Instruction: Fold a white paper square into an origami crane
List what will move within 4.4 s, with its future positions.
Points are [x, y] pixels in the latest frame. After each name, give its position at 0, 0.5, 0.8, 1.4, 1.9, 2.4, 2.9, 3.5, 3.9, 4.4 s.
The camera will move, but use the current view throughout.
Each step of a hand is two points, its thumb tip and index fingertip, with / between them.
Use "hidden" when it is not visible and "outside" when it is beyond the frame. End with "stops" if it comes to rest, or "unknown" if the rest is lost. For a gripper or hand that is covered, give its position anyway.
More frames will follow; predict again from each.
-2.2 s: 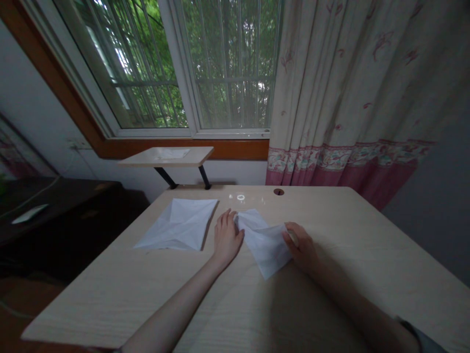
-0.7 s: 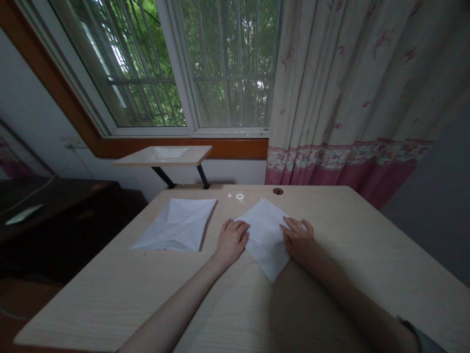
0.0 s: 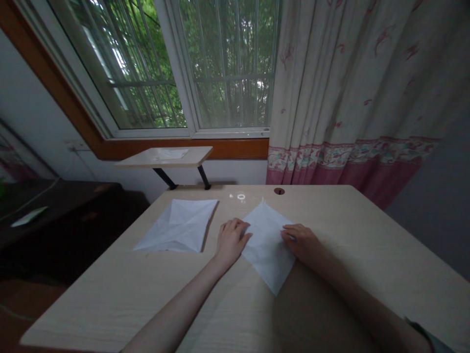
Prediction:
white paper square: [268, 241] [269, 243] [269, 243] [269, 241] [268, 239] [269, 245] [272, 251] [273, 265] [273, 269] [273, 272]
left hand: [249, 234]/[249, 227] [247, 235]/[248, 223] [248, 235]/[248, 224] [247, 234]/[246, 222] [245, 232]/[243, 222] [245, 233]/[248, 216] [251, 233]/[250, 228] [248, 234]/[254, 230] [258, 244]/[261, 243] [267, 262]/[273, 254]
right hand: [285, 234]/[281, 234] [287, 229]/[288, 220] [287, 228]/[288, 221] [294, 223]/[291, 221] [295, 222]/[290, 223] [292, 224]/[285, 227] [297, 227]/[289, 220] [300, 224]/[289, 229] [291, 236]/[286, 242] [284, 245]/[283, 252]

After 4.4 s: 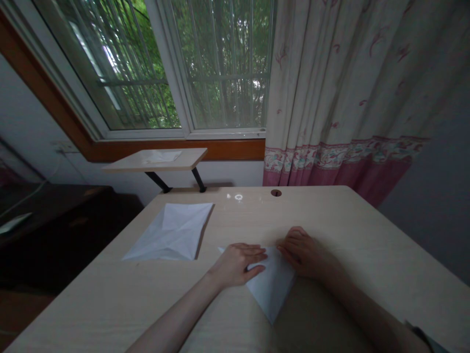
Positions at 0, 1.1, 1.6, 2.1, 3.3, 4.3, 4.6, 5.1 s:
white paper square: [270, 278] [264, 259] [262, 255] [259, 252] stops
left hand: [264, 268]/[270, 259] [262, 259]/[263, 239] [256, 255]/[267, 241] [250, 253]/[262, 238] unknown
right hand: [281, 249]/[280, 256] [278, 247]/[270, 245] [286, 237]/[277, 231] [292, 235]/[284, 226] [276, 251]/[266, 238] stops

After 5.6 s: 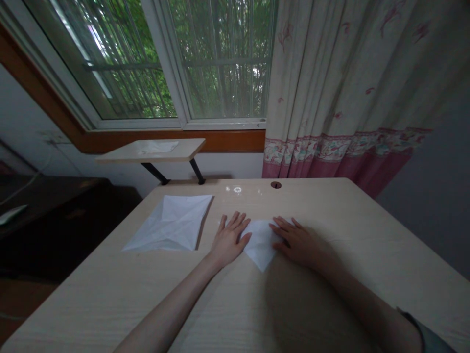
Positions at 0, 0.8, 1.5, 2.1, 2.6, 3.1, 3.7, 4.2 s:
left hand: [251, 235]/[250, 221] [261, 259]/[260, 226] [244, 241]/[252, 235] [244, 230]/[246, 222] [240, 227]/[246, 221] [239, 230]/[246, 221] [237, 228]/[235, 213] [234, 226]/[236, 215]
right hand: [275, 244]/[269, 227] [274, 250]/[269, 227] [279, 238]/[271, 228] [286, 230]/[280, 217] [285, 227]/[276, 220] [275, 241]/[264, 230] stops

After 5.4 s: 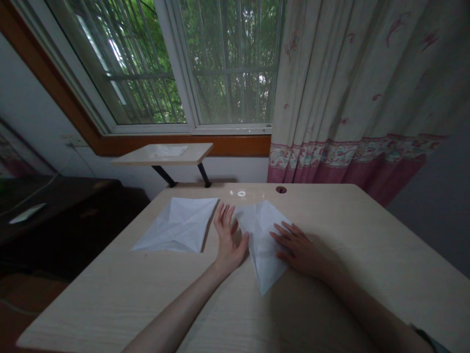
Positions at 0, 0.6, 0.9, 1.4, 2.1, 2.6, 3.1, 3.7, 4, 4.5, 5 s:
white paper square: [267, 242] [270, 245] [271, 246] [272, 244] [283, 242] [285, 243] [282, 246] [280, 247] [281, 248] [282, 265] [287, 286]
left hand: [249, 231]/[235, 209] [265, 251]/[257, 216] [267, 255]/[262, 219] [254, 236]/[260, 218] [271, 261]/[276, 233] [273, 264]/[280, 244] [271, 266]/[279, 244] [251, 256]/[276, 249] [253, 256]/[277, 251] [270, 257]/[274, 260] [273, 264]/[273, 264]
right hand: [278, 254]/[271, 235] [280, 248]/[271, 234] [282, 246]/[271, 237] [280, 254]/[268, 251] [306, 217]/[297, 211] [311, 220]/[299, 215] [287, 234]/[277, 225] [286, 239]/[277, 228] [285, 243]/[277, 229] [283, 244]/[275, 239] [291, 243]/[279, 242]

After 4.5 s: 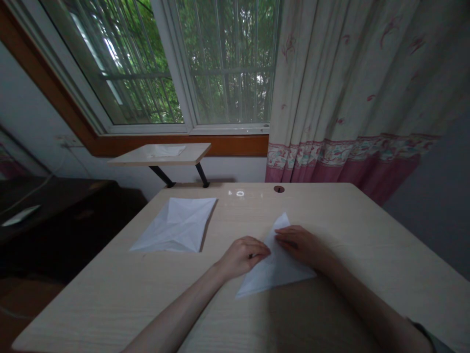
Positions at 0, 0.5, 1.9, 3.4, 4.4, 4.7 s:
white paper square: [280, 264] [285, 284] [294, 299] [282, 284] [282, 276] [282, 266]
left hand: [268, 256]/[272, 258] [271, 263]/[272, 263] [277, 288]/[281, 270] [271, 264]/[275, 256] [270, 270]/[272, 253] [267, 259]/[273, 247]
right hand: [281, 242]/[273, 238] [289, 241]/[277, 241] [288, 231]/[279, 226] [282, 238]/[275, 227] [280, 247]/[269, 237] [285, 239]/[274, 228]

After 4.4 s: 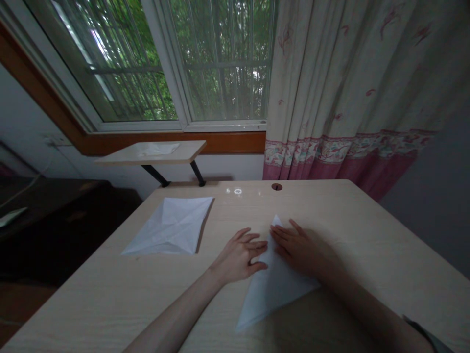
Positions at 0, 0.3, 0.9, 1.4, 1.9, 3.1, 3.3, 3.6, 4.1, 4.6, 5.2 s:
white paper square: [280, 275] [280, 264] [283, 260] [282, 260] [282, 260] [283, 251] [281, 246] [281, 243] [286, 240] [280, 236] [271, 232]
left hand: [268, 269]/[270, 252] [265, 259]/[271, 246] [266, 261]/[271, 254] [265, 275]/[271, 254] [259, 305]/[272, 251] [270, 278]/[272, 270] [268, 268]/[270, 267] [263, 258]/[264, 258] [260, 249]/[262, 251] [253, 242]/[258, 225] [248, 246]/[267, 241]
right hand: [278, 245]/[267, 236] [282, 237]/[271, 227] [284, 234]/[275, 226] [284, 237]/[274, 229] [283, 237]/[274, 229] [286, 233]/[277, 225] [288, 230]/[280, 223] [289, 229]/[283, 224] [306, 214]/[295, 209] [296, 218]/[294, 206] [279, 238]/[269, 227]

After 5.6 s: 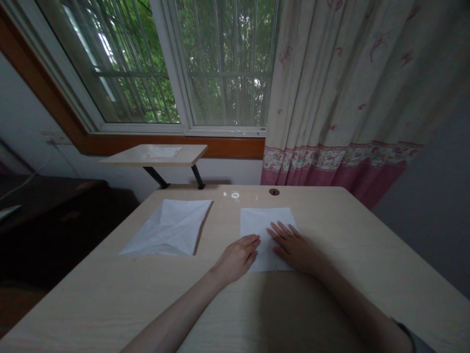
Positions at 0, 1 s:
left hand: [254, 252]/[263, 243] [263, 274]/[262, 267]

